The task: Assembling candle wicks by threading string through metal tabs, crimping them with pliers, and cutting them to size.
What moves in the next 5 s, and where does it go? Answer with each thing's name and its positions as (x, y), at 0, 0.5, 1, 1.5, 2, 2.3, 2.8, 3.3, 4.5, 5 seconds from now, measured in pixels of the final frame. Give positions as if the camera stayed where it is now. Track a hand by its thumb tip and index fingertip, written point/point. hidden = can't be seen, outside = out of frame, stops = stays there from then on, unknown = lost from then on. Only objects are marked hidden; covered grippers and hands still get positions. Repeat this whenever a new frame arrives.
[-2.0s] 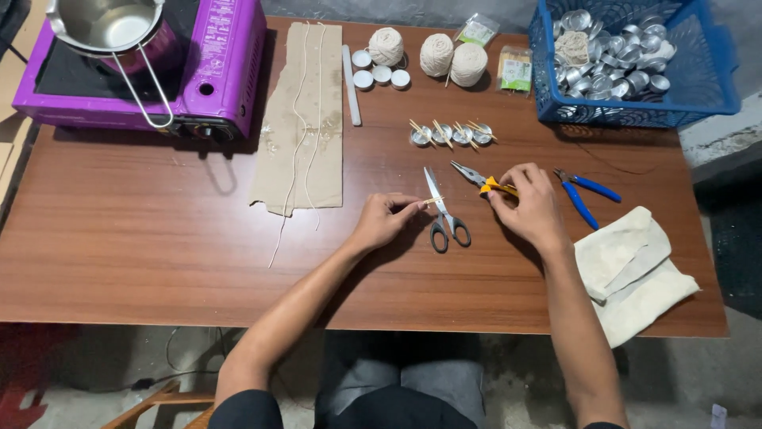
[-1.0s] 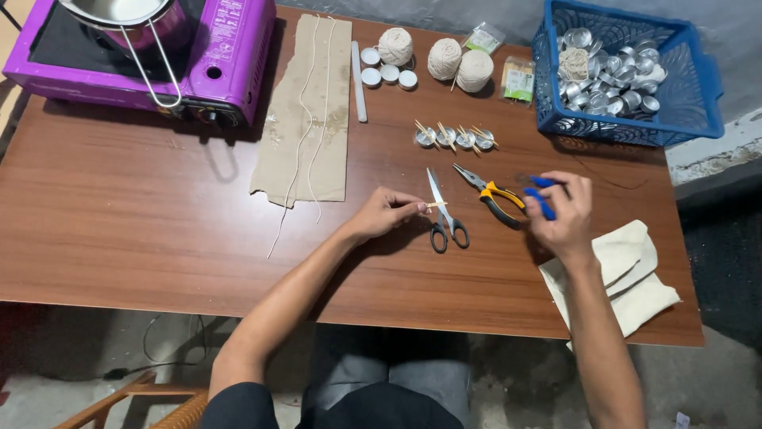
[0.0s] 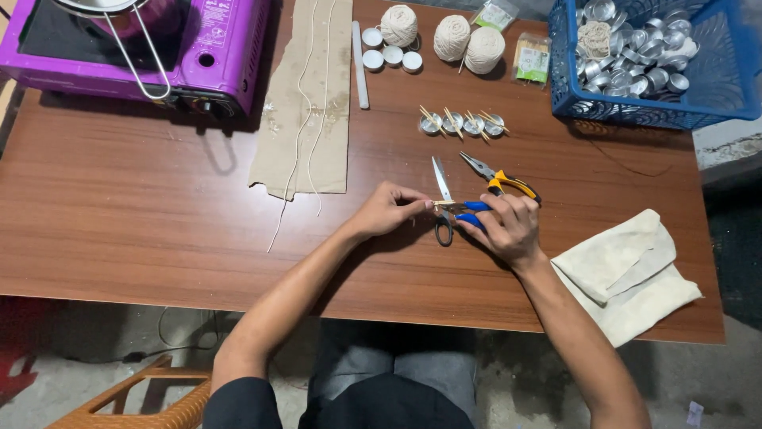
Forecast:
right hand: (459, 219)/(482, 217) (457, 218)/(481, 217) (459, 220)/(482, 219) (458, 220)/(478, 217) (454, 225)/(470, 193) (454, 225)/(468, 199) (452, 221)/(463, 202) (453, 224)/(461, 208) (454, 222)/(463, 208) (452, 222)/(459, 196)

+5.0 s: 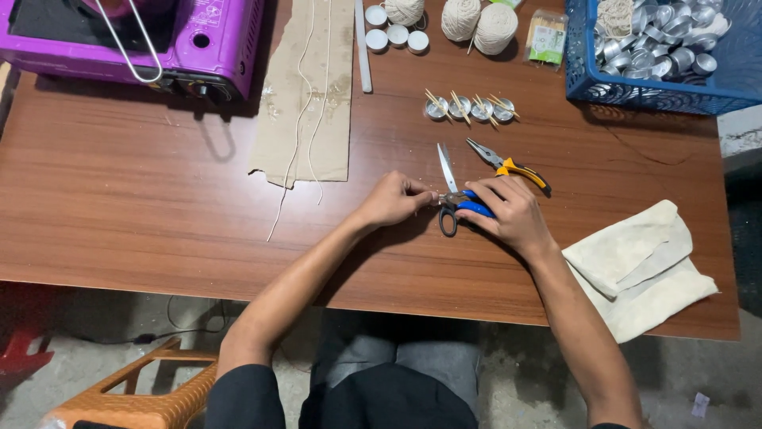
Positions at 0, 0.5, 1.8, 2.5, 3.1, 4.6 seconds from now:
yellow and black needle-nose pliers: (506, 167) (506, 167) (506, 167) (506, 167) (506, 167) (485, 181)
blue-handled wire cutters: (469, 201) (471, 200) (468, 205) (577, 165) (573, 154) (576, 157)
short wick with metal tab and wooden sticks: (438, 197) (439, 194) (438, 198) (445, 199) (445, 199) (428, 165)
left hand: (432, 199)/(439, 203) (432, 193)/(439, 197) (436, 199)/(440, 200) (438, 205)/(444, 200) (437, 201)/(446, 202) (422, 167)/(431, 173)
right hand: (457, 211)/(465, 184) (460, 207)/(470, 183) (460, 212)/(469, 201) (558, 157)/(570, 162) (561, 159)/(584, 139) (474, 196)/(476, 198)

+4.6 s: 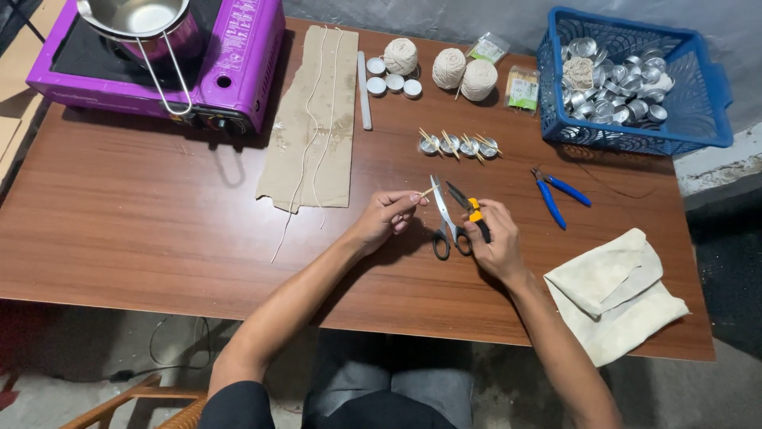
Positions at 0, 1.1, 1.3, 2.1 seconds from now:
yellow and black needle-nose pliers: (474, 210) (463, 218) stops
short wick with metal tab and wooden sticks: (423, 194) (434, 208) stops
left hand: (417, 196)/(425, 201) (428, 210)/(437, 205) stops

